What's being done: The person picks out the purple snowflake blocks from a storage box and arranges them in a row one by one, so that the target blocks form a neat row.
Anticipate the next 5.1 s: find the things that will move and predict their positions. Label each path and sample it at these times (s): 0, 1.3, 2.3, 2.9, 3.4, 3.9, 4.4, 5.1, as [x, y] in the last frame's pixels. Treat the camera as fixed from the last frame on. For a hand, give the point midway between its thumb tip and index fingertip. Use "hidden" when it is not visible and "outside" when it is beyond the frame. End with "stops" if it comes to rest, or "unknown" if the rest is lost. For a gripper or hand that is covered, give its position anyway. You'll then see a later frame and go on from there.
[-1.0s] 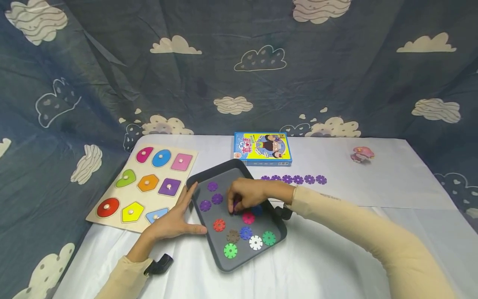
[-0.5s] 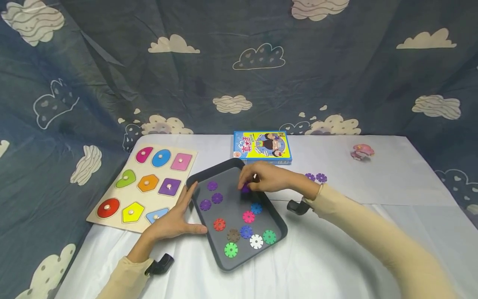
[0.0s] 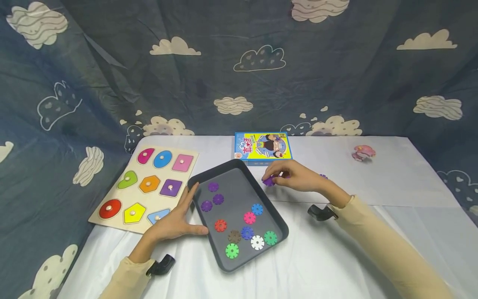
purple snowflake block: [269, 181] [326, 173] [335, 179] stops
right hand: [274, 181] [331, 171] [341, 176] [342, 178] [342, 177] [342, 177] [342, 177] [341, 170]

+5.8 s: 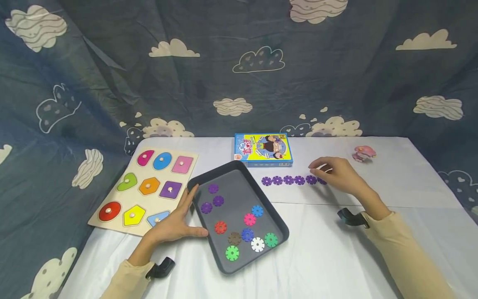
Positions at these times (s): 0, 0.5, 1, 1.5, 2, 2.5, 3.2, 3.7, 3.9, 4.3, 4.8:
purple snowflake block: [218, 201] [218, 201] [218, 201] [218, 201] [218, 201] [218, 201] [218, 200] [221, 198] [224, 195] [234, 189] [263, 170]
right hand: [316, 170] [292, 171] [270, 179] [250, 185] [234, 194] [226, 199] [226, 203] [229, 202] [230, 200] [238, 191] [268, 170]

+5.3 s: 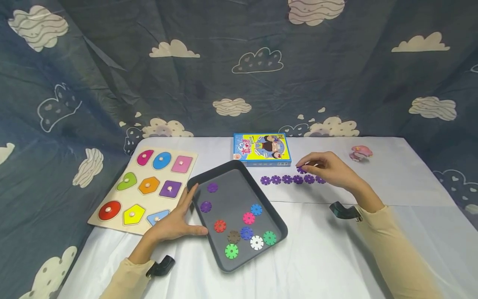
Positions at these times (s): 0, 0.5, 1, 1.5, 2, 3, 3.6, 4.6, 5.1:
purple snowflake block: [302, 169] [329, 169] [334, 170] [345, 176] [344, 178] stops
right hand: [305, 168] [332, 166] [340, 168] [350, 173] [350, 175] [349, 177] [350, 172] [314, 167] [293, 168]

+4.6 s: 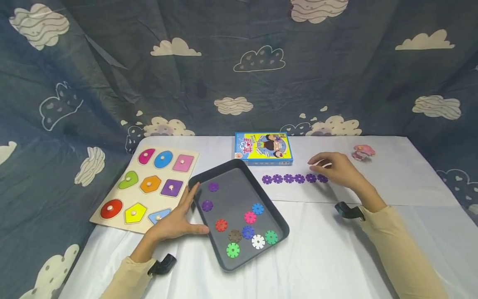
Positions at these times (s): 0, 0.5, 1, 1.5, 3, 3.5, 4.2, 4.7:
purple snowflake block: [214, 187] [214, 187] [214, 187] [214, 187] [215, 188] [216, 190] [222, 185] [235, 175]
right hand: [316, 167] [295, 167] [267, 172] [246, 175] [222, 190] [223, 195] [228, 189] [241, 177]

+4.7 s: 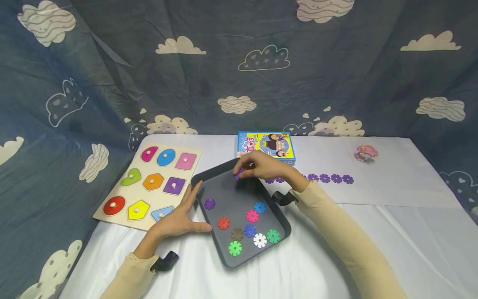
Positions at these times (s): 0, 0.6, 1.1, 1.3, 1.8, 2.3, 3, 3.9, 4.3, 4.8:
purple snowflake block: [238, 174] [282, 167] [319, 164] [330, 166] [347, 169] [356, 173] [360, 178] stops
right hand: [244, 176] [287, 167] [323, 164] [335, 165] [351, 167] [361, 170] [366, 175] [368, 178] [367, 175] [354, 169]

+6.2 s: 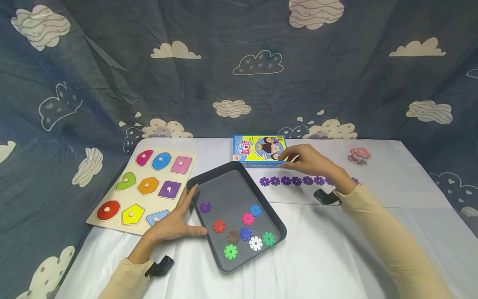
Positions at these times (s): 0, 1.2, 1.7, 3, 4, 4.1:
purple snowflake block: [205, 208] [205, 208] [205, 208] [205, 207] [218, 192] [219, 188]
right hand: [287, 164] [229, 193] [216, 202] [213, 208] [223, 198] [225, 195]

